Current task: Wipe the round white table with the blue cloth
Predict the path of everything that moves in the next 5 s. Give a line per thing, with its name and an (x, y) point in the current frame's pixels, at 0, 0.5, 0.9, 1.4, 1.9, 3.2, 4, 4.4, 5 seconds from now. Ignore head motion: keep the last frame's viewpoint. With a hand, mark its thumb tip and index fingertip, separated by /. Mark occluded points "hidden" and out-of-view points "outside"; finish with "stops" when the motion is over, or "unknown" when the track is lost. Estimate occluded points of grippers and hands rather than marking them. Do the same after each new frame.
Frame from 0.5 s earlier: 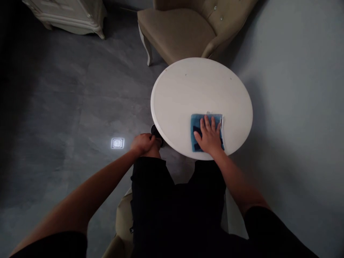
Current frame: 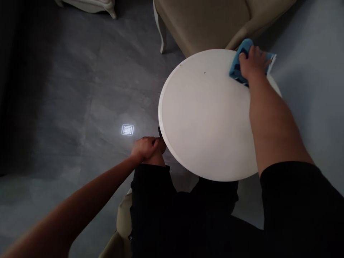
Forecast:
folded blue cloth: (249, 63) (241, 100) (216, 176) (244, 71) (237, 86) (239, 57) (206, 157) (223, 67) (212, 116)
right hand: (245, 47)/(253, 48) (231, 93)/(240, 83) (199, 173)/(207, 153) (238, 61)/(246, 56) (229, 76)/(238, 69) (229, 43)/(236, 40) (190, 157)/(197, 138) (215, 56)/(224, 52) (197, 114)/(206, 97)

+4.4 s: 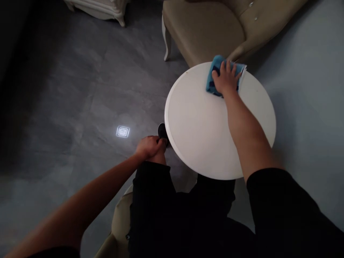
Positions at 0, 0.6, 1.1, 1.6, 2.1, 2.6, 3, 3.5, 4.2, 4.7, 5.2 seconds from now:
folded blue cloth: (224, 77) (214, 117) (205, 139) (219, 68) (196, 142) (199, 119) (206, 71) (182, 153) (184, 83) (250, 79) (271, 148)
right hand: (218, 67)/(225, 64) (201, 115)/(209, 101) (192, 138)/(197, 121) (208, 58)/(217, 53) (181, 143)/(186, 125) (185, 118)/(190, 102) (191, 61)/(200, 56) (167, 157)/(168, 137) (169, 80)/(174, 72) (253, 66)/(253, 72) (279, 141)/(279, 134)

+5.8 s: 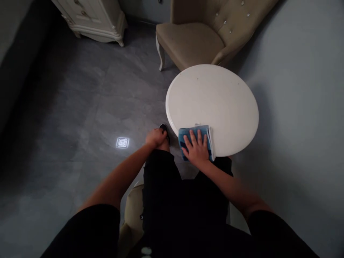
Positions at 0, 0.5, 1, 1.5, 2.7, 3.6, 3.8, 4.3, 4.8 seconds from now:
folded blue cloth: (196, 143) (174, 91) (213, 68) (251, 107) (179, 124) (180, 120) (194, 123) (245, 126) (180, 112)
right hand: (183, 148)/(183, 136) (162, 89)/(164, 89) (208, 58)/(211, 64) (252, 98)/(259, 96) (169, 128)/(169, 117) (167, 124)/(172, 109) (184, 124)/(187, 111) (236, 118)/(243, 113) (171, 112)/(171, 99)

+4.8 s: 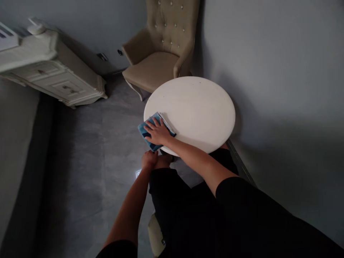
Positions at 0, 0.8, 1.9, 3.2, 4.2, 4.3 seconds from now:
folded blue cloth: (156, 131) (176, 109) (176, 97) (158, 92) (229, 110) (226, 128)
right hand: (147, 136)/(144, 125) (165, 110)/(169, 101) (166, 96)/(171, 89) (147, 94)/(149, 89) (228, 105)/(232, 99) (224, 128)/(229, 118)

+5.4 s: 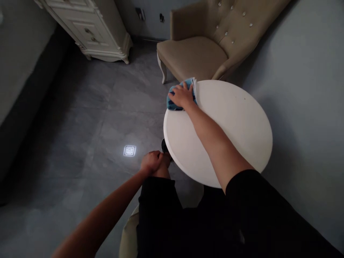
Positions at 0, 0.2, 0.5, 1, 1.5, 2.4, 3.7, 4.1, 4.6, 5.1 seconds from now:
folded blue cloth: (181, 95) (207, 84) (242, 95) (240, 132) (238, 183) (174, 103) hidden (247, 185) (187, 169) (169, 112)
left hand: (162, 154)/(160, 159) (162, 152)/(161, 158) (164, 151)/(162, 158) (168, 154)/(166, 158) (168, 157)/(166, 159) (157, 156)/(159, 159) (165, 156)/(165, 157) (170, 158)/(168, 158) (159, 160)/(161, 160) (153, 158)/(156, 160)
right hand: (169, 93)/(172, 92) (195, 76)/(199, 77) (240, 83)/(243, 87) unknown

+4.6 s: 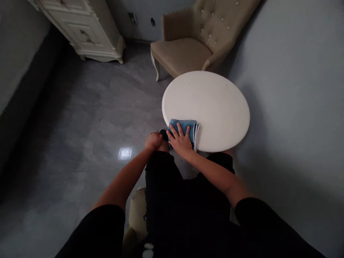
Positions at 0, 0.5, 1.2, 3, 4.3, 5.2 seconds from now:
folded blue cloth: (183, 135) (166, 95) hidden (227, 141) (220, 155) (231, 172)
left hand: (160, 135)/(161, 137) (154, 134)/(156, 137) (156, 132)/(158, 135) (204, 150)/(198, 145) (217, 163)/(210, 150) (221, 174)/(211, 158)
right hand: (169, 142)/(166, 132) (151, 100)/(155, 102) unknown

